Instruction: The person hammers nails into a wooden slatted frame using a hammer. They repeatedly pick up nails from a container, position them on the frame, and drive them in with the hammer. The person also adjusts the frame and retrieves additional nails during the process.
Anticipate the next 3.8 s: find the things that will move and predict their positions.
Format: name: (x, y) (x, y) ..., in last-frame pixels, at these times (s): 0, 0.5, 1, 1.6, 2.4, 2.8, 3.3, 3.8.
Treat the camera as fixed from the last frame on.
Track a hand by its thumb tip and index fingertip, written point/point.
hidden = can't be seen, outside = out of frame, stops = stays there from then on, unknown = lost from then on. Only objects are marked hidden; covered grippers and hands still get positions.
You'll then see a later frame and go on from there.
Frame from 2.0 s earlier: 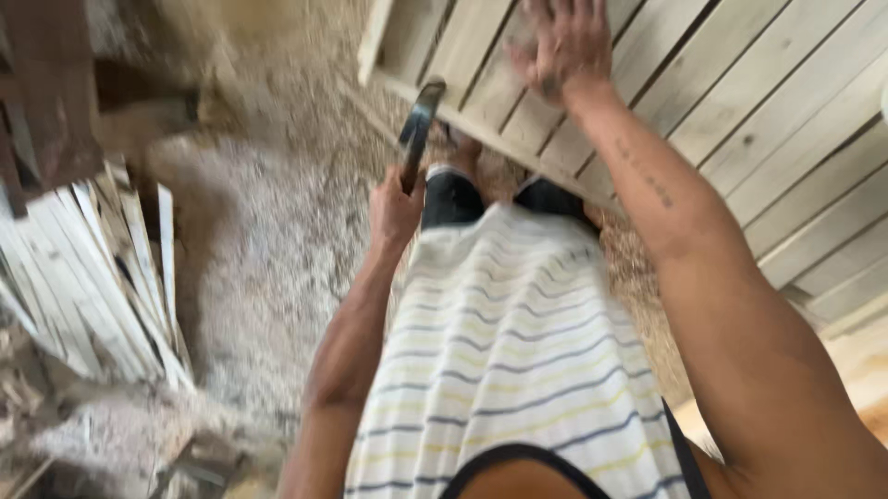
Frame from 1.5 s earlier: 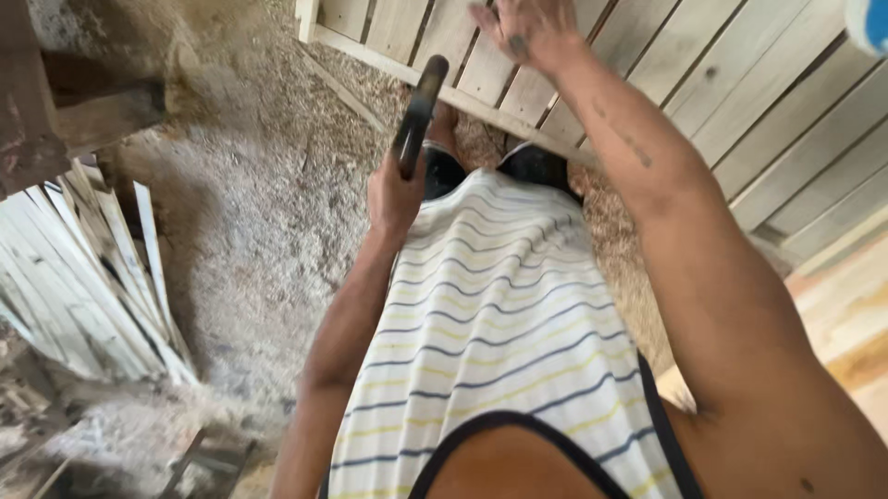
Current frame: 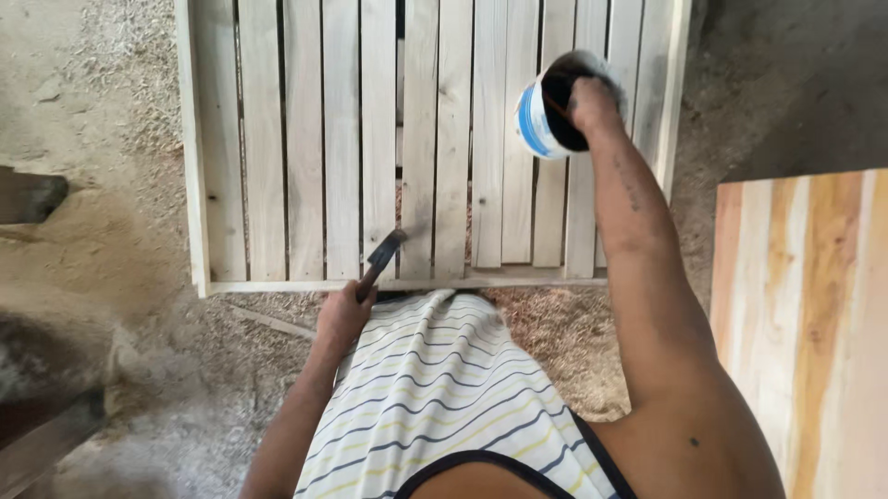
claw hammer: (379, 262) (444, 150) (523, 73) (323, 116) (534, 188) (560, 238) (562, 264) (554, 273)
white and blue nail container: (562, 108) (559, 117) (562, 126) (391, 163) (487, 197) (487, 197) (487, 197) hidden
handful of nails: hidden hidden hidden (431, 134) (503, 242) (533, 286) (554, 296) (572, 304)
left hand: (374, 288)/(361, 293) (465, 187)/(433, 196) (523, 128)/(514, 140) (356, 167)/(349, 171) (527, 245)/(519, 247) (547, 292)/(532, 293) (570, 309)/(564, 301) (567, 312)/(556, 310)
right hand: (576, 103)/(575, 98) (561, 114)/(565, 105) (542, 125)/(541, 126) (428, 125)/(424, 138) (503, 248)/(488, 248) (558, 270)/(520, 283) (558, 291)/(546, 304) (563, 313)/(561, 305)

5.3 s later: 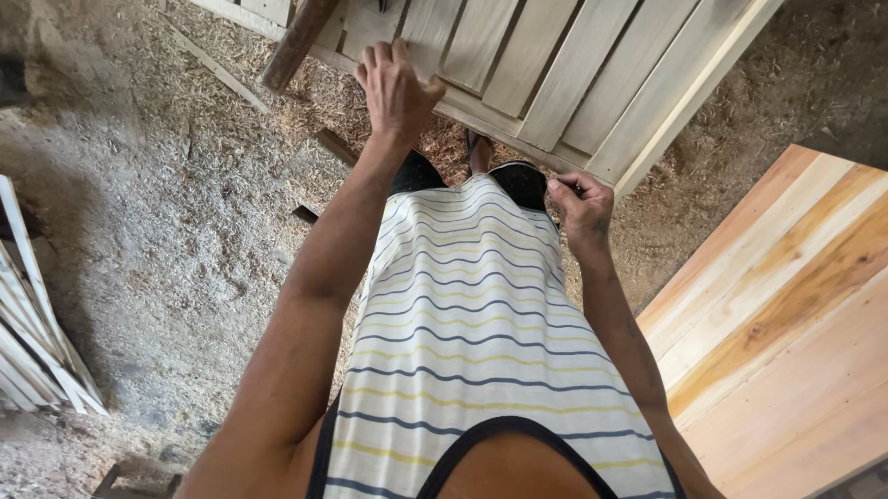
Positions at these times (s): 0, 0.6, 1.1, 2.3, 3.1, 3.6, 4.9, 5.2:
handful of nails: (566, 186) (581, 204) (602, 218) (628, 229) (648, 231) (644, 234) (596, 159) (481, 88)
pale wooden slat: (527, 55) (527, 55) (552, 68) (520, 69) stops
pale wooden slat: (624, 76) (624, 76) (624, 76) (624, 76) (624, 76) (638, 120) (613, 93) (613, 93)
left hand: (431, 82)/(400, 48) (484, 72)/(454, 36) (511, 102)/(487, 58) (548, 124)/(535, 78) (573, 123)/(560, 108) (582, 119)/(561, 118) (321, 53)/(273, 12) (325, 54)/(318, 33)
right hand: (551, 182)/(551, 184) (568, 195)/(566, 194) (590, 209)/(589, 210) (638, 221)/(637, 219) (654, 229)/(646, 230) (655, 230)/(648, 231) (583, 157)/(576, 160) (467, 90)/(461, 87)

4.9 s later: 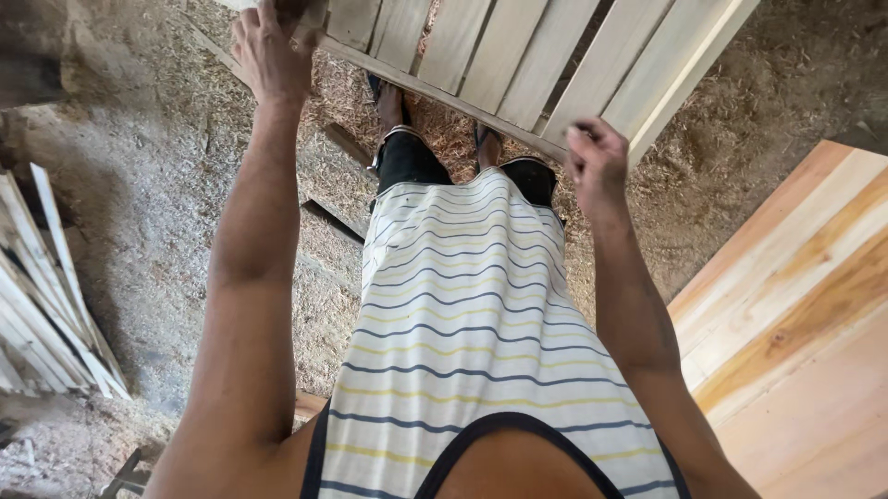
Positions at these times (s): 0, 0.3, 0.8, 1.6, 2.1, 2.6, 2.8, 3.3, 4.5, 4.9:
claw hammer: (297, 14) (287, 7) (274, 59) (317, 85) (352, 118) (382, 134) (377, 140) (370, 138) (399, 92) (402, 120)
handful of nails: (583, 134) (463, 62) (403, 58) (410, 65) (382, 143) (414, 170) (407, 172) (408, 170) hidden hidden
left hand: (308, 33)/outside (309, 32)/(301, 11) (322, 105)/(313, 117) (342, 131)/(330, 133) (378, 155)/(378, 152) (409, 172)/(403, 178) (406, 178)/(398, 186) (399, 171)/(391, 179) (402, 141)/(390, 140) (412, 167)/(409, 165)
right hand: (569, 132)/(562, 137) (448, 64)/(443, 62) (391, 47)/(390, 45) (405, 64)/(403, 64) (388, 127)/(358, 153) (417, 153)/(406, 188) (410, 174)/(405, 186) (406, 169)/(402, 164) (454, 78)/(460, 85) (427, 125)/(402, 148)

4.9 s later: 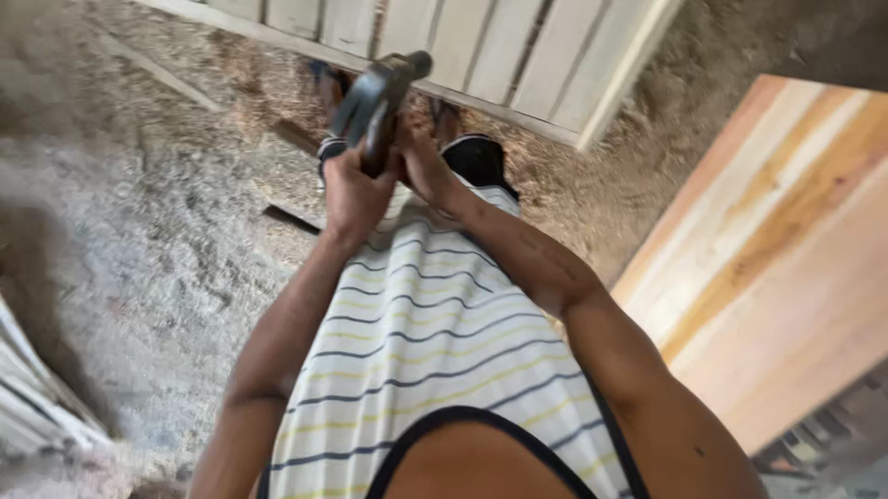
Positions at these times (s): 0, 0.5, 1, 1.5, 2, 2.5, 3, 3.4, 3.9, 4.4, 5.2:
claw hammer: (380, 114) (385, 88) (392, 117) (415, 114) (425, 105) (426, 118) (424, 118) (428, 126) (427, 115) (470, 116) (402, 106)
handful of nails: hidden (404, 107) (498, 80) (468, 78) (459, 107) (450, 137) (440, 169) (438, 177) (497, 81) (509, 84) hidden
left hand: (394, 161)/(389, 158) (415, 146)/(402, 139) (410, 156)/(395, 164) (429, 146)/(415, 146) (421, 142)/(405, 142) (438, 150)/(434, 150) (437, 167)/(425, 166) (438, 164)/(425, 160) (441, 155)/(422, 158) (466, 153)/(442, 148) (411, 146)/(383, 152)
right hand: (401, 114)/(377, 140) (412, 135)/(400, 153) (486, 75)/(482, 70) (459, 60)/(457, 66) (457, 70)/(462, 71) (454, 113)/(411, 137) (435, 181)/(427, 172) (435, 180)/(432, 166) (496, 77)/(495, 75) (497, 82)/(491, 88) (535, 104)/(536, 99)

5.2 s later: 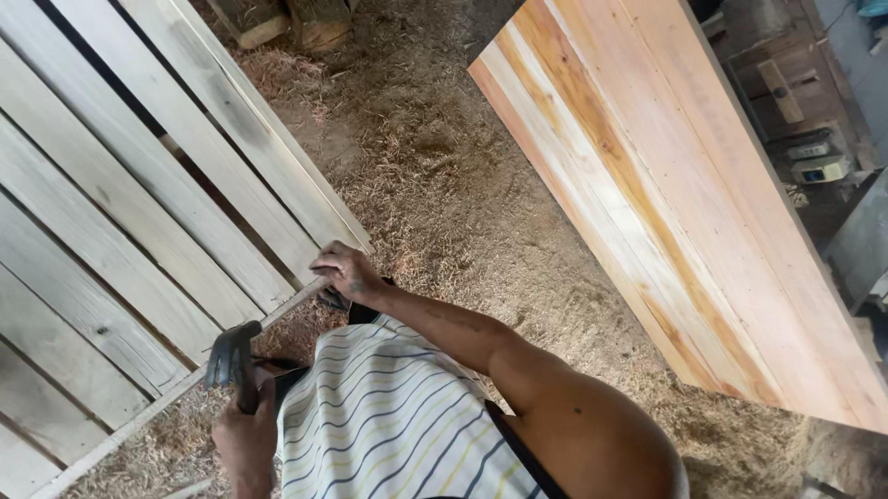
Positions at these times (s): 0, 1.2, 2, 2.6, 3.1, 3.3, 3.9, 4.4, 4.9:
claw hammer: (240, 367) (257, 346) (270, 333) (298, 288) (313, 291) (291, 310) (71, 404) (64, 442) (64, 442)
handful of nails: hidden hidden hidden hidden hidden hidden (250, 271) outside hidden
left hand: (270, 380)/(265, 401) (280, 365)/(268, 386) (282, 358)/(271, 371) (300, 319)/(287, 321) (307, 323)/(298, 324) (288, 344)/(278, 349) (57, 440)/(51, 441) outside outside
right hand: (315, 267)/(313, 265) (354, 270)/(350, 264) (338, 255)/(335, 255) (324, 247)/(325, 257) (324, 252)/(322, 250) (327, 260)/(322, 258) (245, 282)/(238, 271) outside outside

